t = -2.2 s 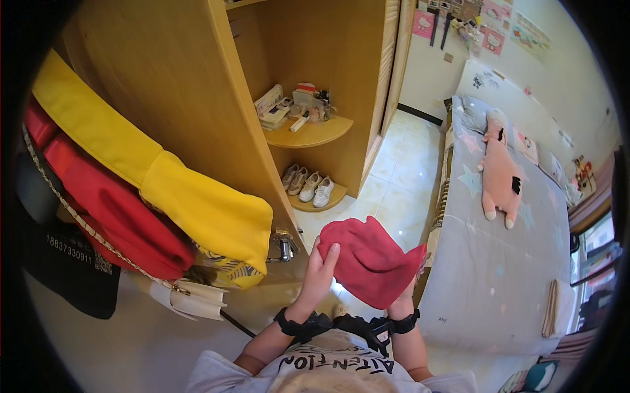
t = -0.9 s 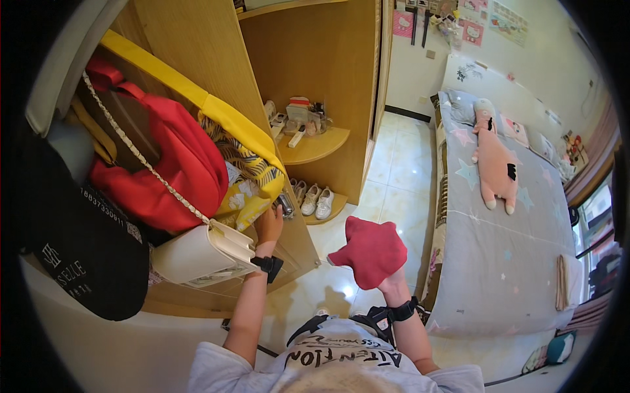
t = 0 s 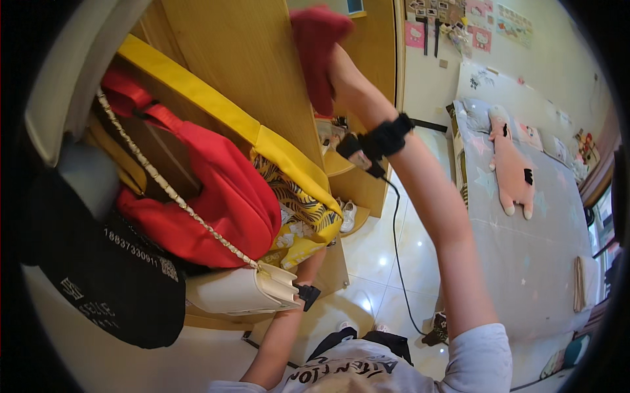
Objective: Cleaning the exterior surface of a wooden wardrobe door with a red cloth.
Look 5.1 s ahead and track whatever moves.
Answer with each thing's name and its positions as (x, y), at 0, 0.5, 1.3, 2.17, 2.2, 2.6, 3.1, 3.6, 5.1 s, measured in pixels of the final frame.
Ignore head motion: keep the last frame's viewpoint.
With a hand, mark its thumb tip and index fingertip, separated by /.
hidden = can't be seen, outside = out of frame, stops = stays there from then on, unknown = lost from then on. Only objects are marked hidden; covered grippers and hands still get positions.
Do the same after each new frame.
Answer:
red cloth: (317, 49) (350, 186) (301, 127) (355, 272) (349, 276) (342, 276) (341, 288) (329, 282) (339, 285)
wooden door with metal handle: (231, 103) (261, 117) (258, 192) (256, 179) (258, 175) (247, 235) (244, 226) (242, 229) (265, 220)
left hand: (320, 233)/(315, 231) (333, 239)/(329, 237) (315, 259)/(310, 272) (320, 260)/(316, 268) (319, 259)/(315, 266) (320, 266)/(317, 259) (311, 269)/(308, 262) (306, 268)/(304, 261) (323, 264)/(319, 279)
right hand: (315, 20)/(288, 33) (331, 187)/(327, 179) (301, 113)/(291, 119) (361, 257)/(353, 251) (354, 263)/(345, 258) (349, 257)/(340, 253) (349, 268)/(333, 265) (331, 262)/(328, 255) (335, 264)/(327, 269)

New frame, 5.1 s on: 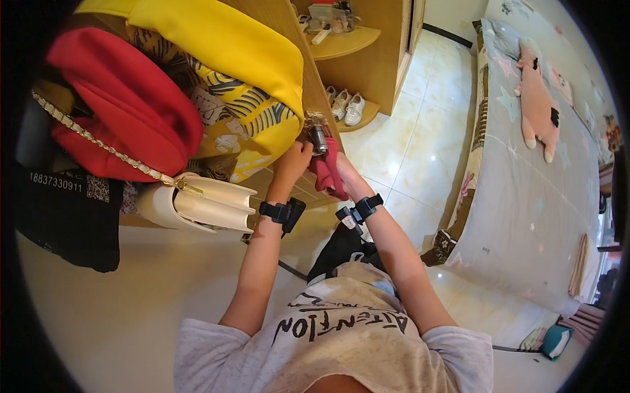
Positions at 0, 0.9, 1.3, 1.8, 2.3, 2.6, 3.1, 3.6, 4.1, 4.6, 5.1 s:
red cloth: (328, 169) (324, 173) (337, 178) (379, 151) (395, 145) (383, 152) (383, 163) (428, 141) (440, 179) (426, 172) (413, 167)
wooden door with metal handle: (226, 79) (230, 75) (230, 58) (237, 53) (267, 47) stops
left hand: (307, 140)/(303, 159) (304, 140)/(301, 157) (305, 142)/(299, 160) (305, 144)/(302, 145) (390, 177)/(387, 145) (370, 141)/(375, 143) (378, 130)/(381, 135) (385, 112)/(402, 111) (405, 163)/(420, 174) (406, 177)/(419, 152) (396, 174)/(410, 154)
right hand: (325, 144)/(315, 150) (330, 144)/(316, 153) (337, 155)/(325, 162) (400, 143)/(378, 134) (386, 145)/(384, 136) (388, 148)/(389, 138) (409, 161)/(398, 152) (460, 131)/(455, 130) (471, 140)/(460, 141) (460, 162)/(457, 157) (400, 189)/(410, 178)

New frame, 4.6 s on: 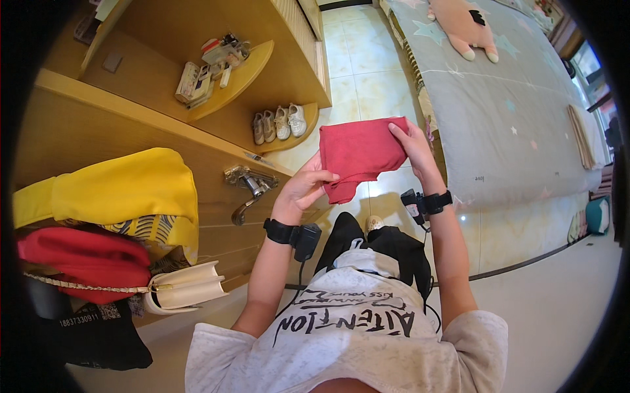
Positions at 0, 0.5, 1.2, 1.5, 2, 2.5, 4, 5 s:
red cloth: (360, 153) (344, 158) (338, 166) (337, 167) (338, 192) (340, 189) (429, 156) (364, 122)
left hand: (337, 173)/(342, 141) (332, 172)/(338, 146) (325, 165)/(336, 154) (327, 167)/(332, 152) (329, 193)/(342, 172) (319, 194)/(328, 180) (441, 179)/(452, 168) (369, 162)/(358, 120)
right hand: (390, 123)/(387, 118) (341, 185)/(343, 171) (342, 196)/(344, 191) (342, 198)/(338, 194) (356, 169)/(339, 164) (355, 167)/(351, 159) (433, 152)/(420, 147) (364, 133)/(362, 118)

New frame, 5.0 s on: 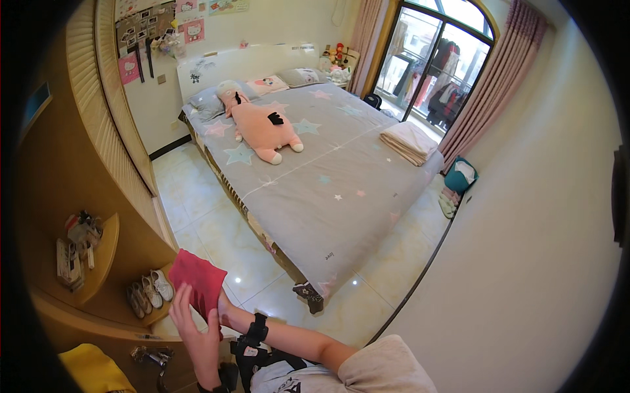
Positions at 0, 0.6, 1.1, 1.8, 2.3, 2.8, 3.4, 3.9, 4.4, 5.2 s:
red cloth: (198, 280) (221, 293) (232, 292) (201, 306) (123, 303) (128, 333) (126, 328) (156, 319) (158, 341) (177, 320)
left hand: (210, 311)/(186, 286) (208, 283)/(219, 275) (194, 278)/(209, 271) (224, 318)/(218, 299) (151, 366)/(152, 365) (156, 364)/(163, 371) stops
right hand: (206, 286)/(200, 273) (228, 272)/(221, 260) (251, 272)/(240, 268) (226, 290)/(211, 290) (117, 291)/(103, 286) (116, 330)/(111, 328) (115, 325)/(111, 323) (149, 326)/(144, 316) (163, 348)/(156, 345) (174, 303)/(167, 307)

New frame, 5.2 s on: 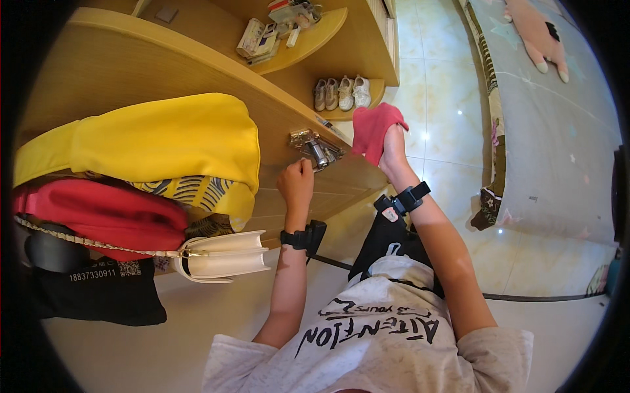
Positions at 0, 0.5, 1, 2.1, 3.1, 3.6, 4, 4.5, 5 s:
red cloth: (374, 128) (338, 120) (352, 133) (416, 106) (344, 91) (321, 132) (268, 127) (243, 143) (248, 143)
wooden door with metal handle: (177, 108) (179, 106) (186, 115) (193, 137) (167, 284) (250, 246) stops
left hand: (304, 157)/(305, 168) (305, 159)/(303, 171) (304, 166)/(305, 179) (312, 182)/(311, 193) (325, 289)/(329, 288) (298, 158)/(305, 137) (248, 134)/(258, 130) (227, 152)/(234, 149) (248, 149)/(248, 155)
right hand: (386, 110)/(373, 109) (335, 119)/(330, 113) (350, 119)/(344, 120) (431, 94)/(412, 93) (339, 81)/(331, 93) (331, 121)/(294, 130) (265, 119)/(248, 128) (244, 140)/(231, 148) (248, 122)/(246, 125)

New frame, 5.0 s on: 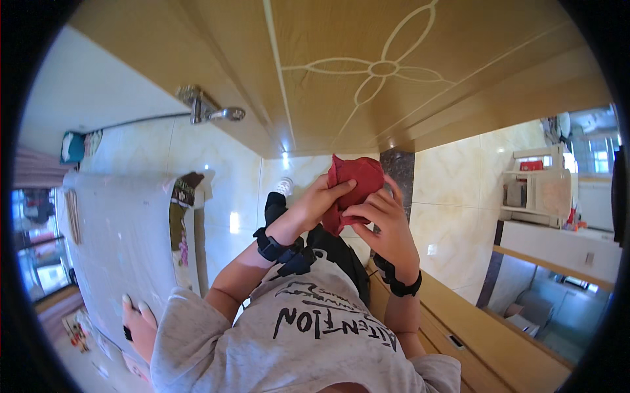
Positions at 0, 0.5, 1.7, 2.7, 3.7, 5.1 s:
red cloth: (351, 187) (329, 208) (309, 219) (448, 234) (522, 214) (547, 174)
left hand: (353, 178)/(361, 174) (333, 205)/(341, 197) (263, 210)/(264, 197) (434, 243)/(444, 237) (506, 211)/(509, 209) (537, 178)/(538, 174)
right hand: (355, 219)/(353, 212) (353, 193)/(354, 184) (342, 233)/(342, 226) (461, 238)/(466, 235) (533, 217)/(539, 214) (551, 172)/(556, 169)

